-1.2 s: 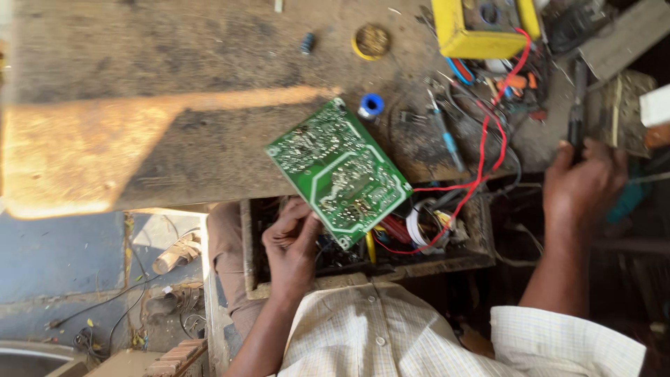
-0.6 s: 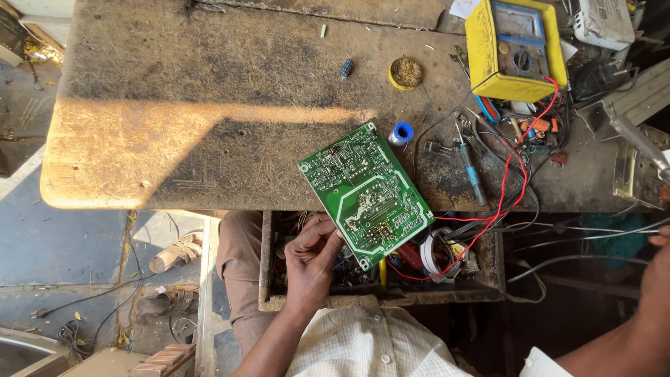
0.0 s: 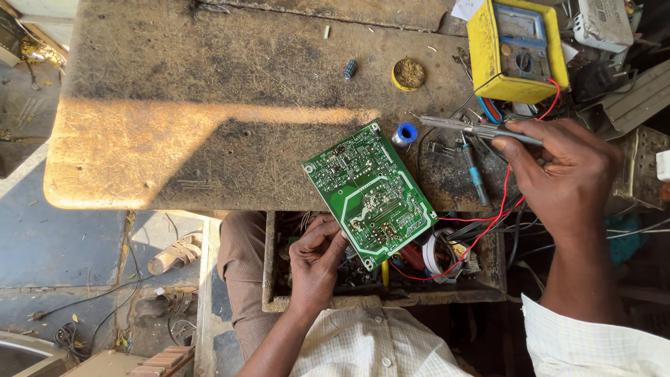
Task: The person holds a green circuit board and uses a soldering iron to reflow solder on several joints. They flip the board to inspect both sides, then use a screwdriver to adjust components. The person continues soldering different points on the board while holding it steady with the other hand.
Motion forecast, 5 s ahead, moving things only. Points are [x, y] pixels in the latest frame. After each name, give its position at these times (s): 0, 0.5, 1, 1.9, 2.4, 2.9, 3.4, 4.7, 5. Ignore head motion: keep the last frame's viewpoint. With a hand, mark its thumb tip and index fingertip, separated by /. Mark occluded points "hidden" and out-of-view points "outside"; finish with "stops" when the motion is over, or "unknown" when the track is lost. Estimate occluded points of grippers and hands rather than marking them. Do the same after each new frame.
soldering iron: [484, 131] [478, 128] [546, 138] [466, 224] [465, 225] [459, 223] [460, 224] stops
right hand: [499, 137]/[517, 119] [492, 134]/[510, 114] [550, 171]/[555, 161] [497, 218]/[502, 220] [495, 219]/[499, 219] [484, 219]/[488, 217] [485, 220]/[488, 219] [494, 219]/[492, 226] [492, 219]/[491, 226]

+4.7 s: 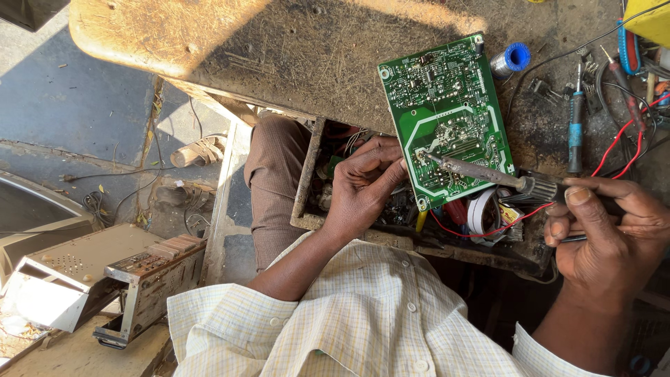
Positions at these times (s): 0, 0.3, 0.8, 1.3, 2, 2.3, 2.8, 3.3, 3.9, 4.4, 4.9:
soldering iron: [536, 187] [537, 188] [531, 188] [528, 187] [529, 190] [529, 190] [533, 189] [543, 197] [540, 197] [543, 198] [565, 201]
right hand: [578, 189]/[573, 196] [577, 188]/[573, 196] [570, 187]/[564, 197] [558, 193]/[560, 192] [564, 188]/[564, 193] [568, 189]/[566, 196] [577, 190]/[572, 200] [580, 199]/[577, 208] [579, 199]/[575, 208] [580, 201]/[576, 211] [605, 210]/[598, 219]

